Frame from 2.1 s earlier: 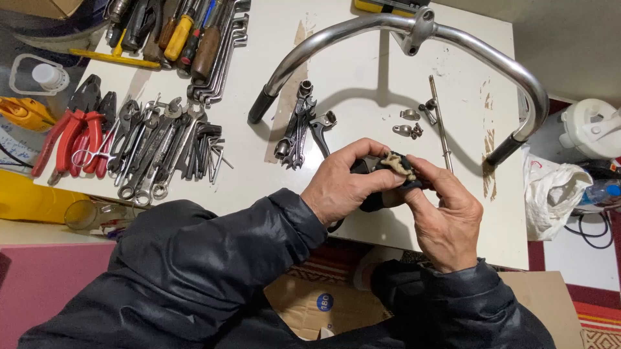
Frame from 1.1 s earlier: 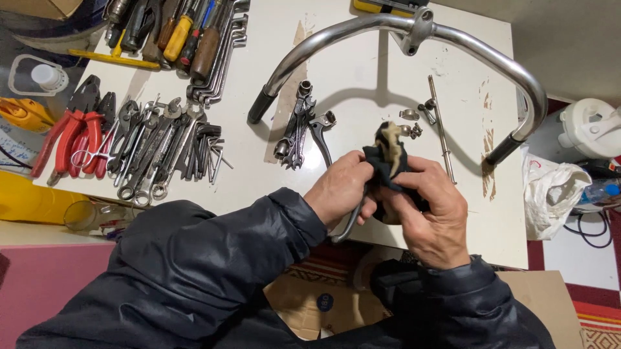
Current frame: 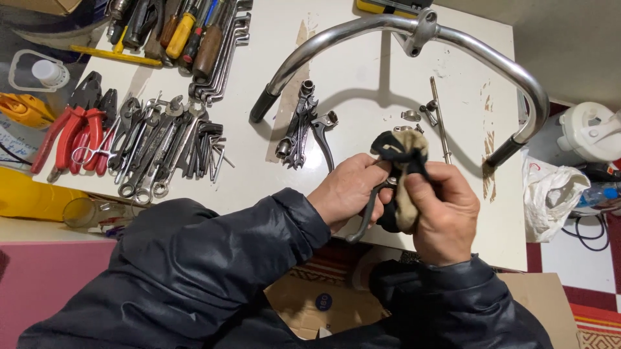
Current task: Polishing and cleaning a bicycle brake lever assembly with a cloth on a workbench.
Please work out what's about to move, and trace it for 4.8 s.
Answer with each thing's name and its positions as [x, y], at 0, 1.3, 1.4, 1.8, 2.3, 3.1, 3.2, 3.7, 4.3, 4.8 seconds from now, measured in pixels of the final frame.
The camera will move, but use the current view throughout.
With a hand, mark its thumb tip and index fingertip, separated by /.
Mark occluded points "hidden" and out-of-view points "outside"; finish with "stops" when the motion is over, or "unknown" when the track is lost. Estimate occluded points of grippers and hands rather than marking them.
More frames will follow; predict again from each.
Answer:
black and tan cloth: [402, 176] [398, 206] [397, 203] [398, 202] [415, 187] [420, 180] [416, 177] [422, 188] [413, 193] [403, 189]
black brake lever with metal clamp: [374, 199] [381, 173] [383, 172] [380, 171] [387, 169] [396, 172] [395, 172] [399, 179] [402, 179] [389, 177]
left hand: [387, 173]/[393, 174] [399, 172]/[392, 168] [399, 173]/[391, 166] [401, 167]/[397, 165] [390, 163]/[396, 160] [402, 156]/[399, 152] [402, 159]/[390, 148] [406, 172]/[407, 161] [414, 195]/[407, 160] [413, 188]/[409, 149]
right hand: [405, 171]/[408, 172] [406, 176]/[408, 173] [409, 176]/[411, 173] [404, 184]/[409, 178] [433, 170]/[442, 161] [443, 164]/[448, 156] [437, 169]/[445, 158] [434, 154]/[443, 148] [429, 174]/[433, 166] [422, 182]/[425, 172]

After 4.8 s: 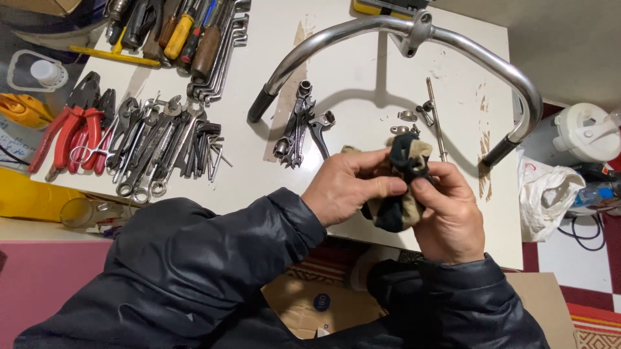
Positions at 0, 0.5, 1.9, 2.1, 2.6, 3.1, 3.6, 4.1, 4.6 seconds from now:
black and tan cloth: [400, 186] [422, 182] [407, 197] [422, 193] [400, 207] [403, 206] [398, 202] [382, 197] [380, 169]
black brake lever with metal clamp: [386, 174] [387, 185] [390, 176] [386, 166] [380, 173] [382, 166] [372, 163] [365, 157] [363, 134]
left hand: [409, 185]/[405, 147] [396, 158]/[404, 175] [399, 192]/[399, 191] [387, 175]/[385, 172] [387, 190]/[386, 192] [384, 180]/[383, 183] [373, 179]/[371, 183] [365, 173]/[364, 177] [368, 140]/[367, 146]
right hand: [418, 179]/[421, 169] [443, 162]/[445, 156] [432, 162]/[417, 165] [459, 151]/[442, 154] [402, 164]/[396, 173] [399, 176]/[404, 159] [389, 177]/[392, 163] [379, 171]/[382, 155] [394, 139]/[402, 128]

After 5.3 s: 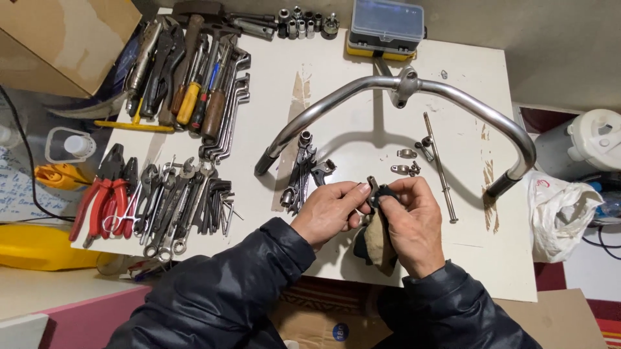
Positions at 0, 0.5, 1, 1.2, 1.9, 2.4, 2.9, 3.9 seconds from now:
black and tan cloth: [376, 233] [377, 220] [377, 209] [376, 200] [380, 223] [369, 231] [372, 206] [362, 201]
black brake lever with metal clamp: [370, 192] [360, 197] [345, 184] [353, 184] [371, 186] [372, 185] [343, 156] [324, 169]
left hand: [367, 185]/[374, 198] [362, 175]/[367, 197] [346, 165]/[354, 177] [353, 172]/[357, 164] [382, 202]/[377, 168] [383, 200]/[378, 176] [339, 154]/[341, 138] [318, 139]/[322, 133]
right hand: [383, 201]/[387, 190] [380, 206]/[377, 193] [392, 186]/[399, 174] [379, 191]/[387, 178] [382, 194]/[384, 186] [383, 203]/[384, 198] [415, 185]/[415, 177] [374, 218]/[372, 194]

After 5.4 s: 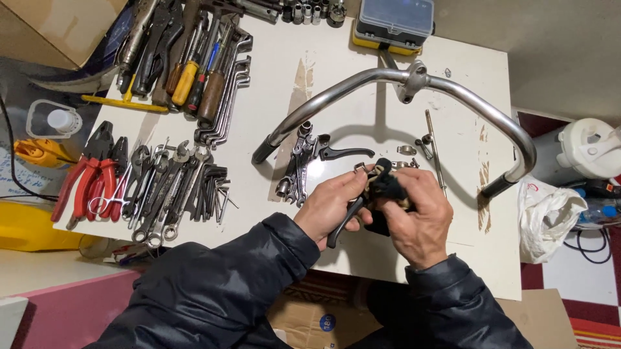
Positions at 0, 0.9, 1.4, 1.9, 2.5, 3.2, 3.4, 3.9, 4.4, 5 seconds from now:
black and tan cloth: [386, 194] [398, 186] [391, 209] [391, 195] [393, 192] [407, 188] [385, 190] [400, 184] [385, 191] [394, 183]
black brake lever with metal clamp: [355, 204] [356, 196] [369, 189] [362, 217] [366, 207] [363, 201] [365, 205] [378, 197] [378, 207] [379, 201]
left hand: [365, 172]/[373, 167] [363, 177]/[371, 164] [367, 192]/[376, 167] [372, 200]/[376, 179] [368, 194]/[371, 185] [362, 184]/[363, 179] [366, 184]/[370, 176] [364, 185]/[367, 182] [365, 192]/[372, 188] [366, 186]/[373, 183]
right hand: [382, 192]/[387, 178] [403, 182]/[406, 169] [393, 186]/[395, 180] [381, 183]/[385, 177] [384, 177]/[389, 173] [425, 167]/[422, 169] [371, 185]/[376, 160] [395, 167]/[399, 171] [366, 184]/[375, 170] [370, 180]/[374, 176]

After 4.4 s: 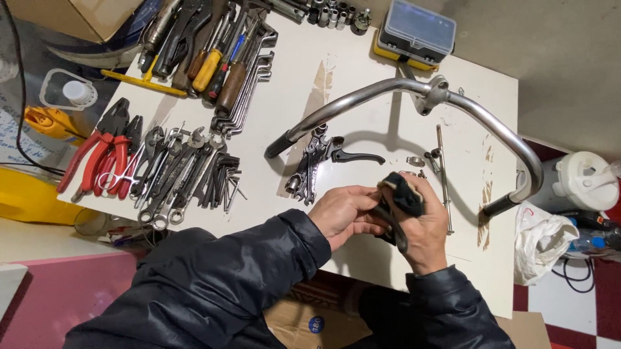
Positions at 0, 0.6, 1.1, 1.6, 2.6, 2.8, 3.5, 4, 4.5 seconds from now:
black and tan cloth: [400, 198] [412, 190] [363, 229] [397, 184] [396, 192] [405, 183] [399, 188] [391, 197] [407, 195]
black brake lever with metal clamp: [387, 213] [389, 208] [374, 185] [359, 171] [367, 214] [376, 214] [369, 205] [366, 187] [371, 182]
left hand: [377, 197]/[382, 194] [380, 191]/[385, 189] [364, 161]/[369, 155] [353, 149]/[361, 140] [377, 178]/[379, 171] [380, 185]/[384, 180] [377, 196]/[383, 177] [373, 193]/[376, 175] [367, 182]/[371, 164]
right hand: [382, 189]/[392, 176] [389, 185]/[391, 181] [357, 239]/[370, 205] [398, 200]/[401, 170] [390, 184]/[397, 167] [397, 186]/[406, 174] [396, 182]/[400, 178] [389, 195]/[390, 187] [409, 177]/[401, 177]

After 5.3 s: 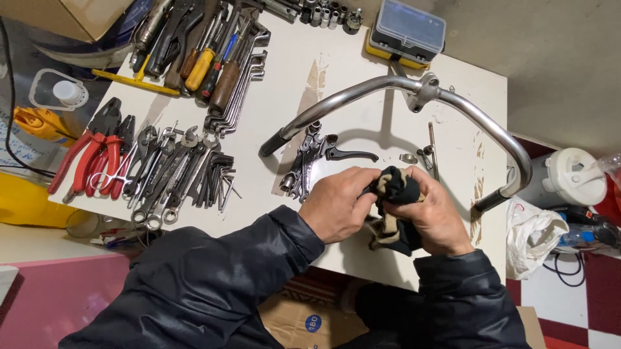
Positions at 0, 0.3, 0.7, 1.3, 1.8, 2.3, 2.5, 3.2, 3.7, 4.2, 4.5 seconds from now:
black and tan cloth: [394, 204] [390, 202] [397, 201] [404, 189] [400, 201] [394, 213] [395, 207] [398, 210] [393, 206] [414, 196] [400, 200]
black brake lever with metal clamp: [370, 188] [363, 187] [369, 179] [355, 195] [366, 209] [372, 192] [374, 196] [356, 209] [357, 212] [363, 201] [371, 209]
left hand: [374, 194]/[385, 173] [366, 194]/[369, 174] [375, 180]/[384, 163] [365, 169]/[365, 170] [382, 190]/[379, 185] [379, 185]/[383, 177] [376, 176]/[379, 176] [373, 175]/[376, 189] [373, 177]/[375, 192] [363, 164]/[369, 182] [375, 173]/[378, 194]
right hand: [379, 207]/[388, 185] [380, 202]/[392, 185] [382, 196]/[403, 176] [403, 169]/[401, 167] [388, 196]/[397, 179] [381, 203]/[399, 191] [383, 186]/[397, 172] [387, 187]/[393, 182] [375, 197]/[385, 177] [426, 179]/[409, 162] [387, 196]/[398, 163]

